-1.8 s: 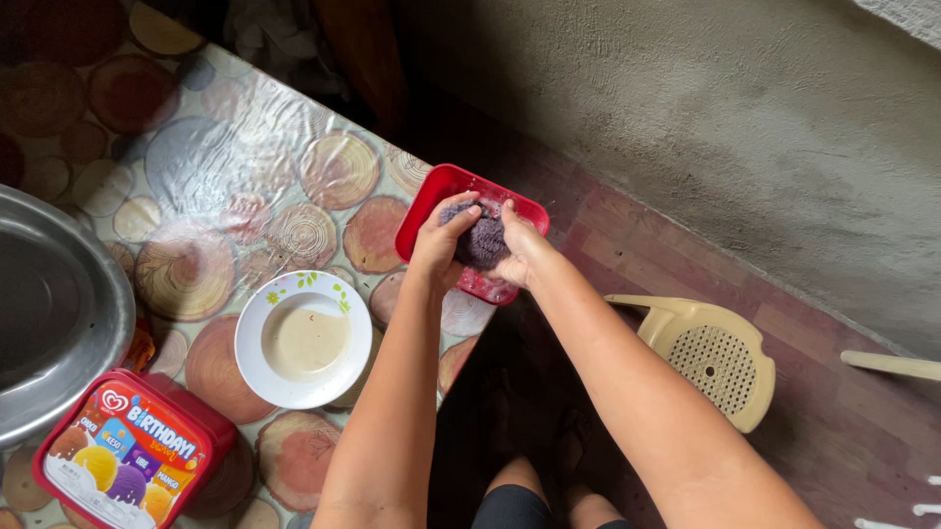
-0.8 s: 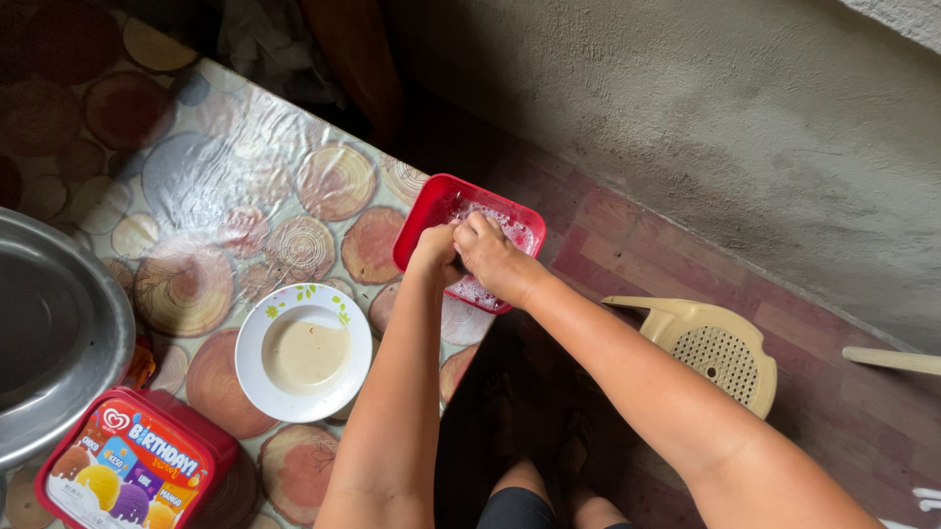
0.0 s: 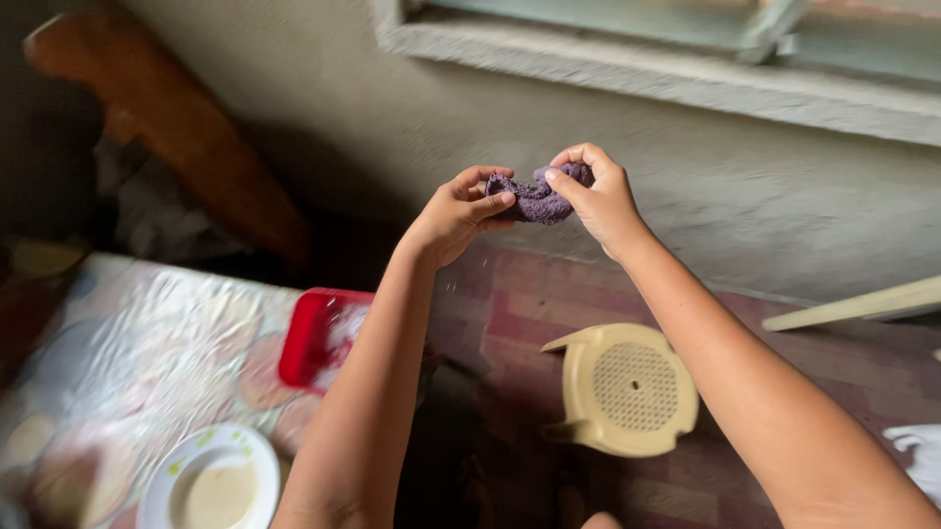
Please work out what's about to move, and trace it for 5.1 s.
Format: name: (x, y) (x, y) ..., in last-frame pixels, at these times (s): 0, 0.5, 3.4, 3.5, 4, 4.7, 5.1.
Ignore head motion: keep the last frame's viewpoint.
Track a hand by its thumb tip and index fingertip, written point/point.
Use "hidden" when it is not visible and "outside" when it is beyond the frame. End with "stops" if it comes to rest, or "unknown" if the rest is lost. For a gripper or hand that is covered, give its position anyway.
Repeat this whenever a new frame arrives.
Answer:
dark purple cloth: (538, 198) (685, 130) hidden hidden hidden hidden hidden
left hand: (507, 193)/(511, 175) (649, 84)/(638, 77) unknown
right hand: (549, 174)/(554, 167) (748, 113)/(735, 103) unknown

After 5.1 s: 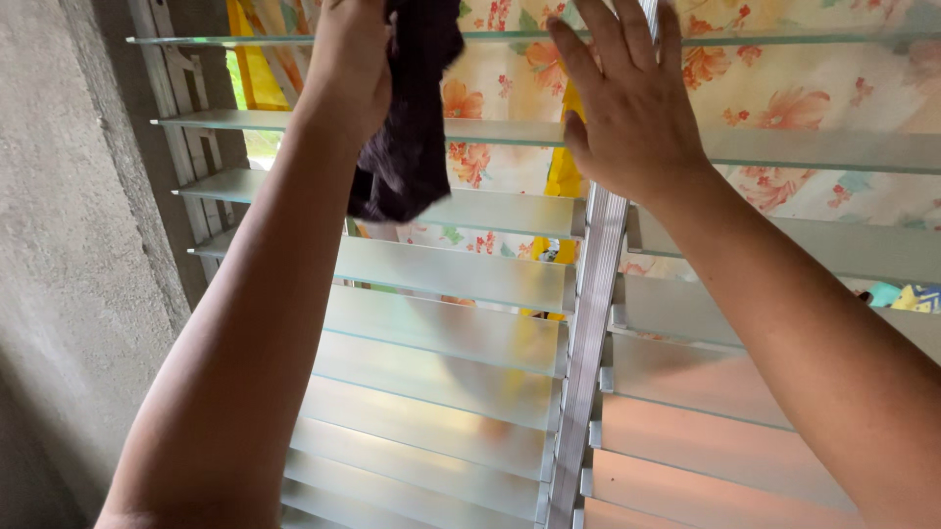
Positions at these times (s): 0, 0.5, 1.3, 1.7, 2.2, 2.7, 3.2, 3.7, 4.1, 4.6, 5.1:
dark purple cloth: (413, 110) (445, 100) (487, 86) (436, 99) (475, 83) (488, 108) (391, 98) (429, 82) (528, 92) (351, 98) (459, 115)
right hand: (571, 120)/(561, 37) (557, 121)/(579, 22) (573, 105)/(593, 13) (576, 103)/(583, 17) (582, 107)/(603, 10) (573, 104)/(602, 1) (501, 54)/(516, 40) (502, 23)/outside outside (516, 66)/(532, 54) (545, 75)/(535, 66)

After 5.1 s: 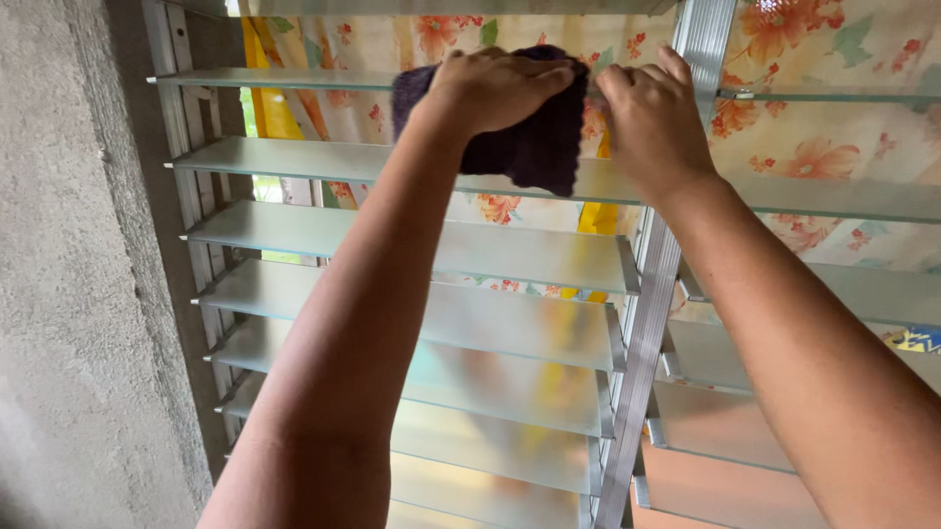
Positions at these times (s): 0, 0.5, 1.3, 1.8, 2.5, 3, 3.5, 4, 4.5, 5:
dark purple cloth: (512, 140) (474, 143) (376, 131) (380, 136) (323, 146) (321, 151) (298, 146) (197, 123) (322, 134) (287, 116)
left hand: (548, 89)/(557, 75) (527, 100)/(530, 72) (395, 73)/(404, 55) (397, 86)/(406, 62) (332, 90)/(339, 71) (339, 95)/(342, 70) (319, 85)/(311, 66) (203, 57)/(196, 54) (331, 83)/(320, 60) (311, 80)/(305, 49)
right hand: (612, 101)/(602, 92) (605, 119)/(607, 87) (574, 101)/(547, 43) (445, 109)/(437, 84) (432, 108)/(423, 106) (436, 105)/(418, 91) (389, 109)/(388, 93) (375, 87)/(369, 91) (380, 89)/(379, 75) (512, 80)/(509, 76)

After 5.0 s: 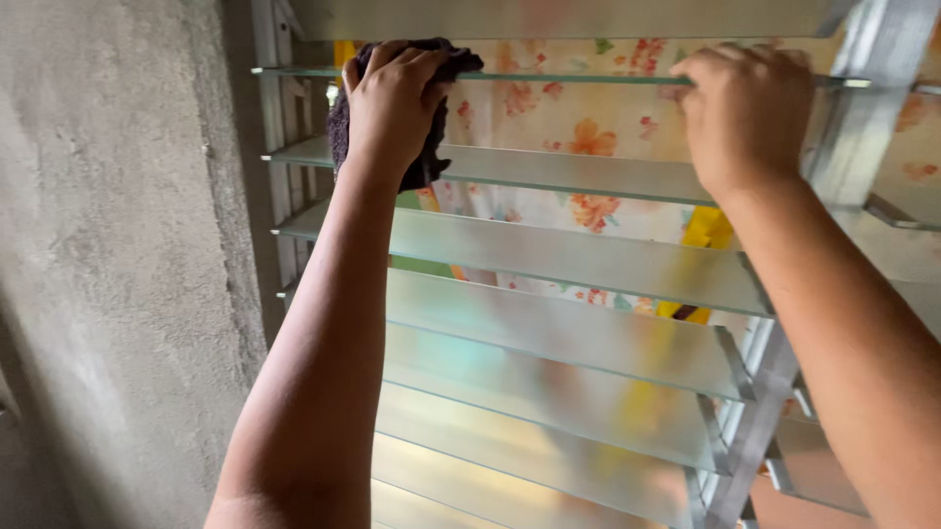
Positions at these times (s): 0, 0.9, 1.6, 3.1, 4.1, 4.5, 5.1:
dark purple cloth: (419, 125) (607, 143) hidden (703, 224) (617, 208) (782, 257) (554, 236)
left hand: (449, 87)/(447, 54) (713, 87)/outside unknown
right hand: (684, 91)/(680, 86) (921, 186)/outside (912, 225)/outside (920, 227)/outside (939, 223)/outside outside (670, 212)/(692, 146)

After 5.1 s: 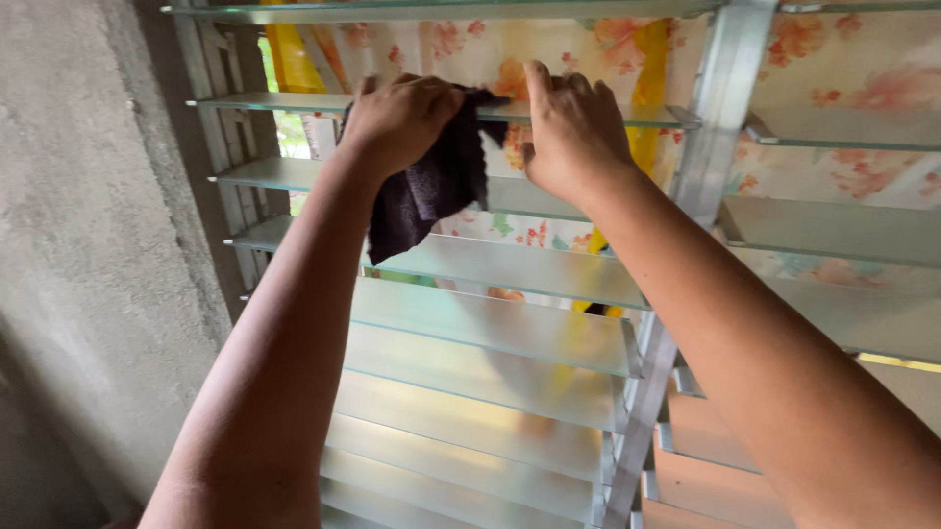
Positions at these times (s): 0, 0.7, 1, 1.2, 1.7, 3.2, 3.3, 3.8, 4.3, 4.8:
dark purple cloth: (434, 173) (432, 176) (360, 157) (386, 154) (434, 165) (364, 155) (345, 152) (267, 139) (349, 152) (260, 142)
left hand: (459, 96)/(453, 93) (455, 106)/(459, 108) (373, 91)/(366, 105) (418, 94)/(407, 103) (473, 111)/(467, 109) (386, 99)/(391, 94) (363, 97)/(365, 94) (294, 91)/(281, 96) (365, 97)/(366, 98) (257, 98)/(255, 117)
right hand: (526, 143)/(535, 82) (491, 130)/(517, 130) (512, 129)/(511, 124) (504, 126)/(518, 126) (505, 135)/(532, 90) (421, 147)/(425, 84) (406, 138)/(421, 92) (414, 123)/(416, 119) (424, 119)/(428, 114) (429, 121)/(423, 122)

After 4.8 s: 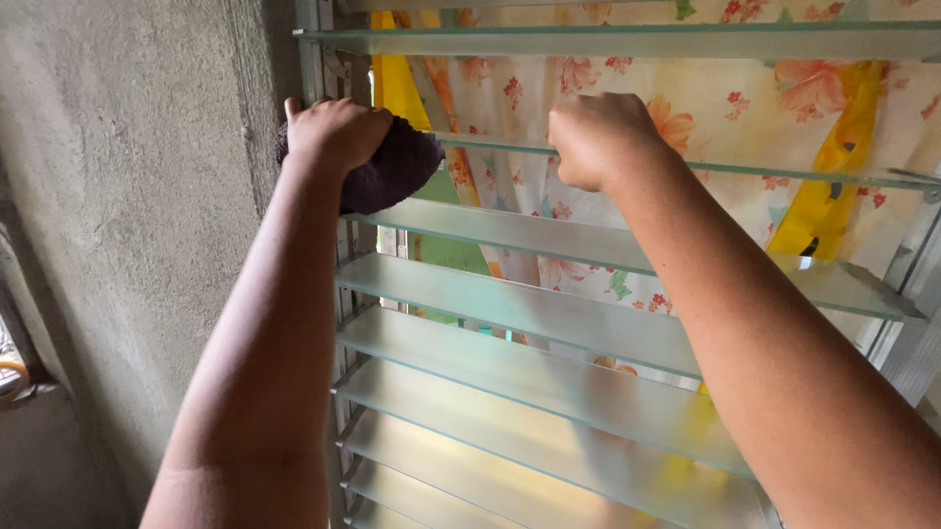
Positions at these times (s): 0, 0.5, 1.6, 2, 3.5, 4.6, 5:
dark purple cloth: (376, 169) (469, 201) (882, 240) (911, 284) outside (698, 238) (715, 277)
left hand: (384, 120)/(375, 141) (496, 128)/(488, 126) outside outside (849, 147)/(923, 117) (496, 141)/(594, 139) (560, 143)/(657, 148)
right hand: (586, 162)/(576, 162) (582, 165)/(583, 156) outside outside outside (921, 205)/(884, 179) (751, 182)/(732, 163)

